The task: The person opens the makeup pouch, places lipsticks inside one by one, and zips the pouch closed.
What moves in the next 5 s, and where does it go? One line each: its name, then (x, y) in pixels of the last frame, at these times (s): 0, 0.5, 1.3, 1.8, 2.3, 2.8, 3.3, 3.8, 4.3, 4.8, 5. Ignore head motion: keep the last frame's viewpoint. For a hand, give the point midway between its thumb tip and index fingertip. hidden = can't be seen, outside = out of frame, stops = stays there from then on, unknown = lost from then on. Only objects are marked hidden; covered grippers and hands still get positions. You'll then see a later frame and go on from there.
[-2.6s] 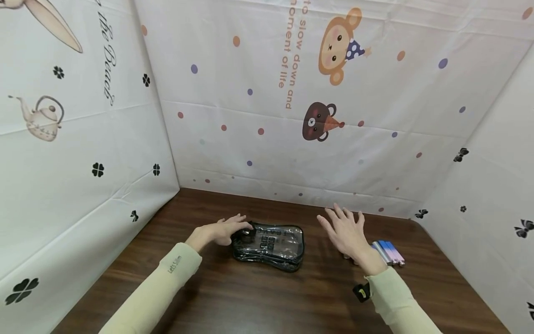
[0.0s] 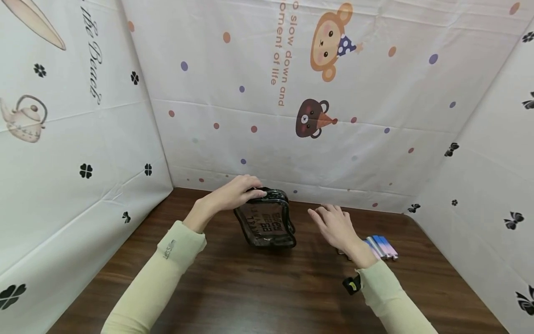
left hand: (265, 196) (270, 201) (273, 197) (273, 193) (275, 196) (277, 200) stops
right hand: (314, 214) (301, 201) (278, 201) (276, 203) (276, 206) (276, 207) (278, 210) (279, 213) (282, 205) (287, 202) (289, 203)

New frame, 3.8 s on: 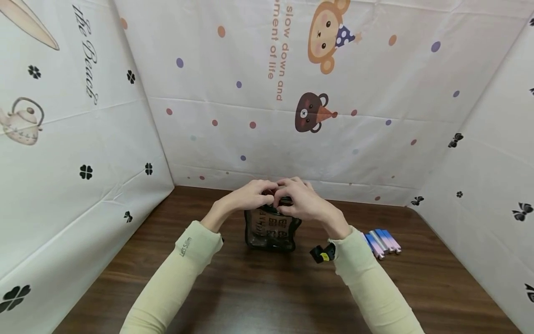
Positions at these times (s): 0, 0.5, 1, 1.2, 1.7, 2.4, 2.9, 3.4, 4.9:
right hand: (278, 210) (281, 202) (286, 198) (288, 199) (290, 199) (296, 199) (298, 197) (299, 198) (302, 202)

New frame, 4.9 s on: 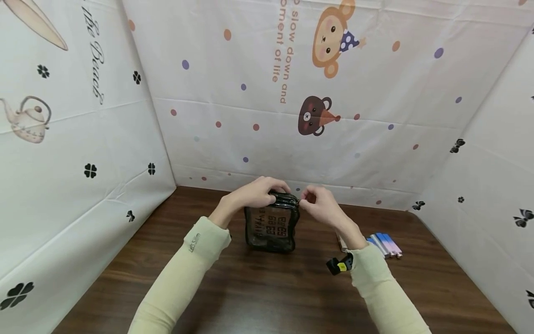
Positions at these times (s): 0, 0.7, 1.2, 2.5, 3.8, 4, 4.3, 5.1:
clear makeup pouch with black trim: (271, 222) (274, 222) (288, 223) (286, 237) stops
left hand: (284, 195) (294, 199) (280, 198) (251, 226) (247, 223) stops
right hand: (304, 203) (305, 203) (292, 196) (259, 220) (268, 219) stops

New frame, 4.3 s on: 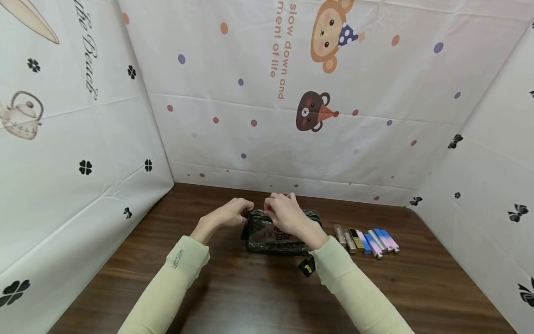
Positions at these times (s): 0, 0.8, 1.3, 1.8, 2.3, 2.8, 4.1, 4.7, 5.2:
right hand: (266, 216) (268, 217) (268, 217) (270, 217) (272, 217) (276, 216) (282, 217) stops

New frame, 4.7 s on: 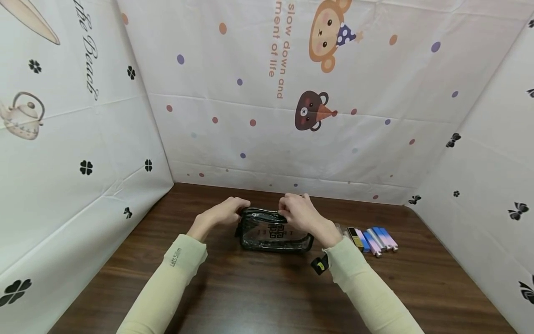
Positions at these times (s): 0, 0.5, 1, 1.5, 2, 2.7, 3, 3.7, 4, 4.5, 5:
right hand: (282, 216) (284, 217) (287, 218) (288, 217) (292, 216) (295, 217) (296, 218) (298, 217) (299, 217) (302, 217) (303, 215)

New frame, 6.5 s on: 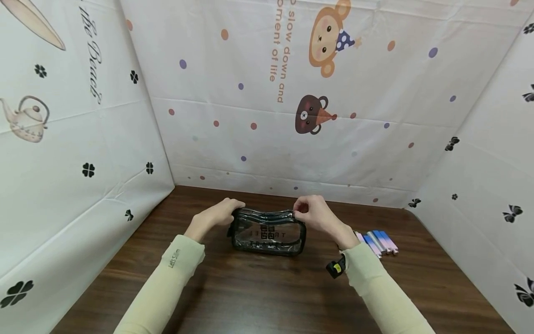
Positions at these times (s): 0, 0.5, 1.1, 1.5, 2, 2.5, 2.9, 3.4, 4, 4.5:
right hand: (297, 214) (295, 211) (295, 213) (295, 212) (295, 211) (302, 209) (307, 210) (310, 216) (313, 223) (312, 230)

